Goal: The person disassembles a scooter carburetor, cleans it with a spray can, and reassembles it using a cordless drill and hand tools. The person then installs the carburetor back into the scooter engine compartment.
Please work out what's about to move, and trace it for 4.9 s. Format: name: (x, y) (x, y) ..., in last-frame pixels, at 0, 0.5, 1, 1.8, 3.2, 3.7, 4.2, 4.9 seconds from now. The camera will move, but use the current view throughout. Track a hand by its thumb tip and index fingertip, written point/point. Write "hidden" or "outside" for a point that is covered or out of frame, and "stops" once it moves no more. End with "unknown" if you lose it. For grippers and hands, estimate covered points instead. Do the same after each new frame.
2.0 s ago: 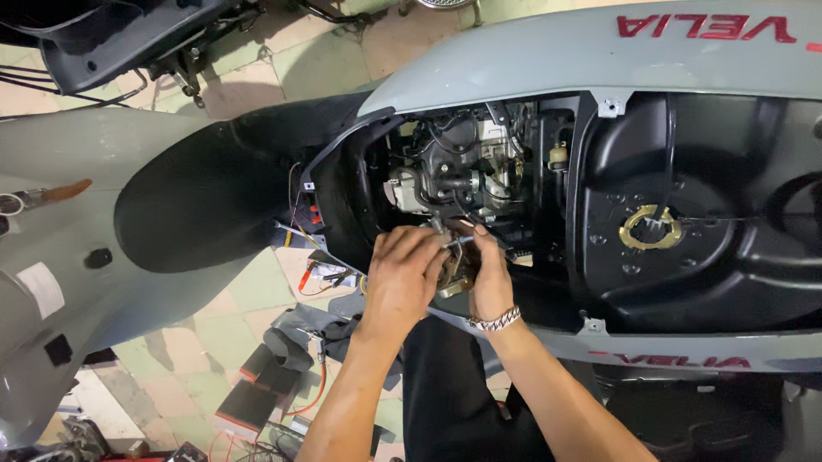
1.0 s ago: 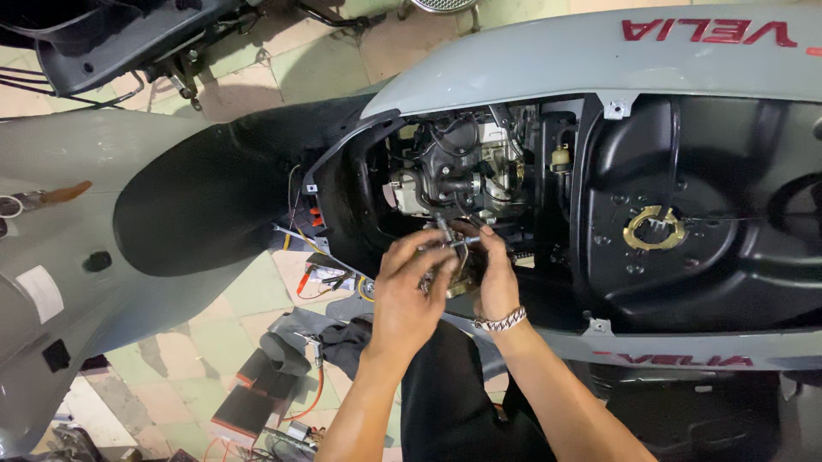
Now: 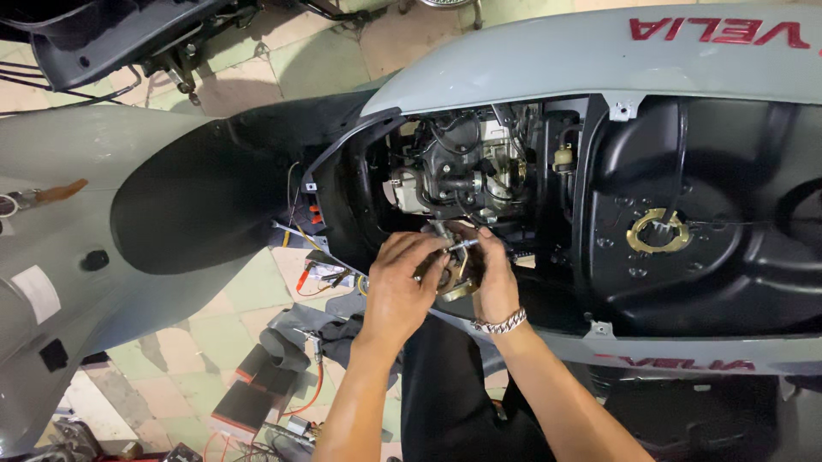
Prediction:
left hand: (442, 259)/(441, 240) (440, 257)/(441, 239) (441, 260)/(441, 239) (446, 263)/(442, 245) (467, 275)/(441, 239) (469, 269)/(451, 249) (451, 266)/(447, 239) (445, 266)/(440, 246)
right hand: (487, 231)/(452, 226) (484, 236)/(455, 226) (482, 235)/(454, 227) (484, 234)/(458, 226) (484, 230)/(453, 229) (482, 232)/(447, 228) (484, 233)/(459, 229) (471, 238)/(450, 238)

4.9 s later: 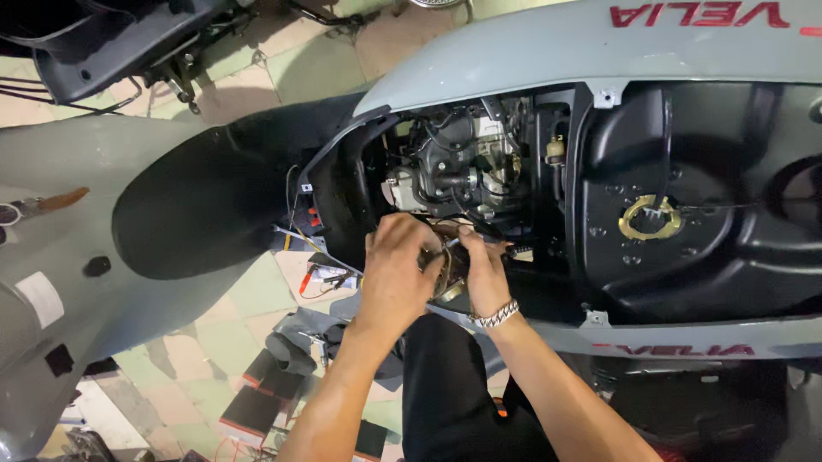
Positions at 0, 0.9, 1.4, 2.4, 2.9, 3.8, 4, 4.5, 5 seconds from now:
left hand: (440, 259)/(434, 239) (437, 261)/(438, 241) (439, 262)/(437, 247) (435, 258)/(437, 246) (435, 265)/(434, 247) (438, 260)/(435, 246) (437, 275)/(432, 257) (439, 261)/(437, 251) (438, 260)/(434, 237)

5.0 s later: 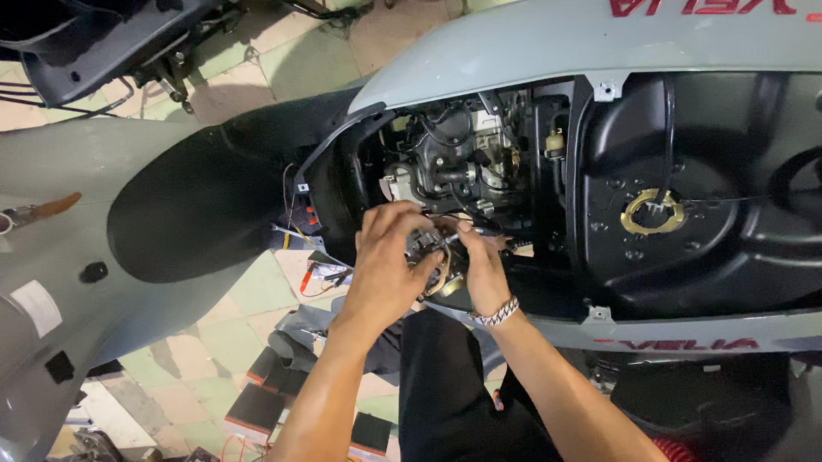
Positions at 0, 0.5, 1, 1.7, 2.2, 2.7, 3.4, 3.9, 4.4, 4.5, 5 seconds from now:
metal carburetor with brass cap: (435, 261) (442, 261) (438, 262) (442, 260) (443, 266) (446, 259) (451, 256) (449, 253) (443, 244) (442, 236) (424, 205)
left hand: (437, 261)/(432, 237) (446, 257)/(443, 246) (432, 258)/(426, 241) (437, 251)/(433, 238) (435, 250)/(434, 239) (433, 242)/(431, 231) (441, 241)/(441, 229) (440, 245)/(438, 231) (451, 237)/(433, 203) (455, 250)/(432, 196) (416, 182)/(426, 182)
right hand: (467, 227)/(440, 227) (456, 231)/(439, 243) (467, 224)/(442, 217) (463, 226)/(442, 220) (460, 230)/(437, 225) (466, 230)/(446, 223) (473, 226)/(453, 220) (463, 226)/(444, 241) (477, 218)/(456, 228) (482, 216)/(456, 224) (481, 223)/(462, 218)

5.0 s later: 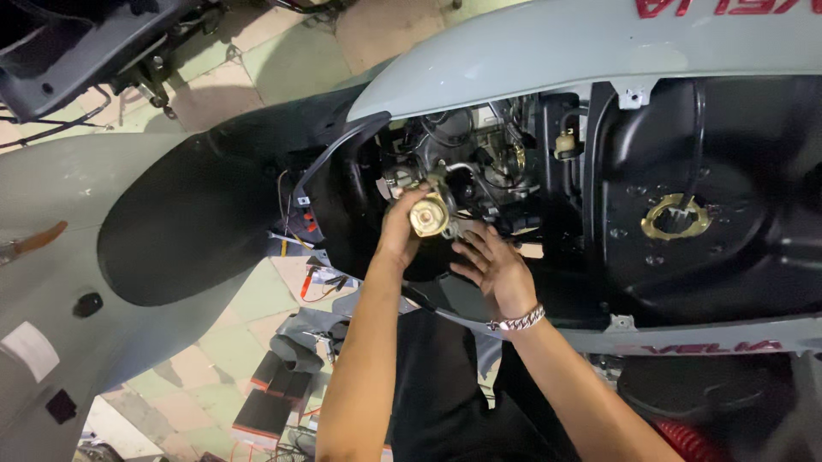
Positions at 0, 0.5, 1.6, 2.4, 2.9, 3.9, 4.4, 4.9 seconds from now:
metal carburetor with brass cap: (430, 210) (403, 194) (396, 196) (395, 196) (408, 185) (457, 165) (455, 170) (452, 170)
left hand: (421, 187)/(431, 186) (385, 175)/(394, 172) (377, 178)/(392, 175) (377, 177)/(391, 172) (397, 165)/(404, 164) (446, 144)/(447, 144) (444, 150)/(453, 151) (442, 150)/(450, 146)
right hand: (493, 229)/(471, 223) (495, 269)/(496, 266) (504, 197)/(530, 179) (491, 178)/(486, 190) (451, 215)/(460, 206) (507, 193)/(503, 196) (498, 177)/(491, 194) (475, 199)/(483, 206)

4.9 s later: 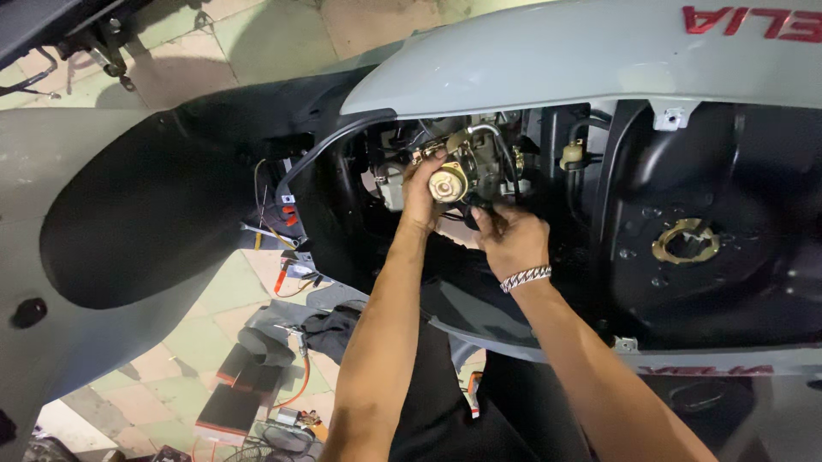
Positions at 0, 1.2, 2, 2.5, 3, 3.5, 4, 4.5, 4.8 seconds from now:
metal carburetor with brass cap: (448, 177) (450, 179) (466, 150) (475, 143) (484, 137) stops
left hand: (439, 156)/(446, 152) (433, 157)/(446, 158) (447, 116)/(463, 118) (451, 112)/(446, 124) (492, 139)/(452, 122) (460, 152)/(451, 144) (344, 330)/(345, 320) (301, 242)/(299, 241) (298, 248)/(296, 240)
right hand: (474, 212)/(481, 219) (469, 219)/(482, 224) (462, 222)/(489, 186) (456, 227)/(492, 184) (446, 236)/(456, 215) (469, 281)/(479, 237) (374, 388)/(371, 370) (327, 275)/(328, 265) (311, 247)/(304, 233)

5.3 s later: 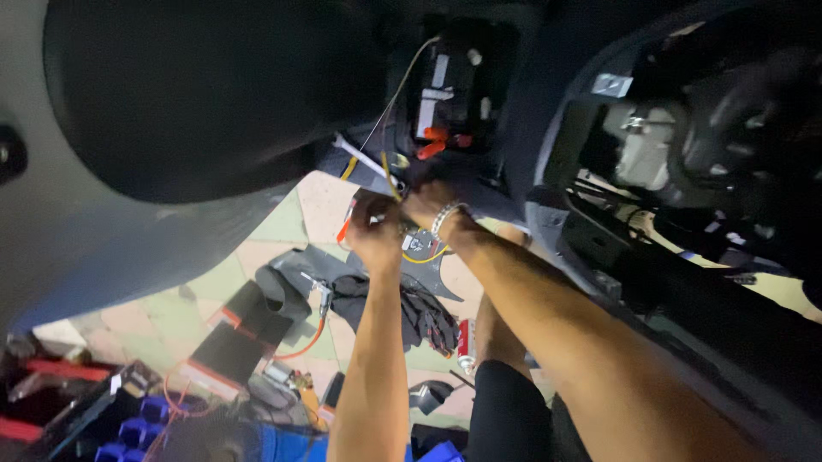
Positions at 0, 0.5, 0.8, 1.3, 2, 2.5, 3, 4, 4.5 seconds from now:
small silver socket: hidden hidden hidden (405, 243) outside (821, 213) (746, 179) hidden hidden
left hand: (391, 203)/(386, 198) (368, 185)/(363, 180) (376, 150)/(373, 152) (367, 155)/(361, 157) outside outside outside outside outside
right hand: (412, 200)/(418, 202) (404, 193)/(413, 170) (421, 219)/(424, 210) (414, 238)/(415, 228) outside (778, 219)/(775, 203) (772, 189)/(769, 182) (741, 185)/(743, 164) (755, 180)/(745, 162)

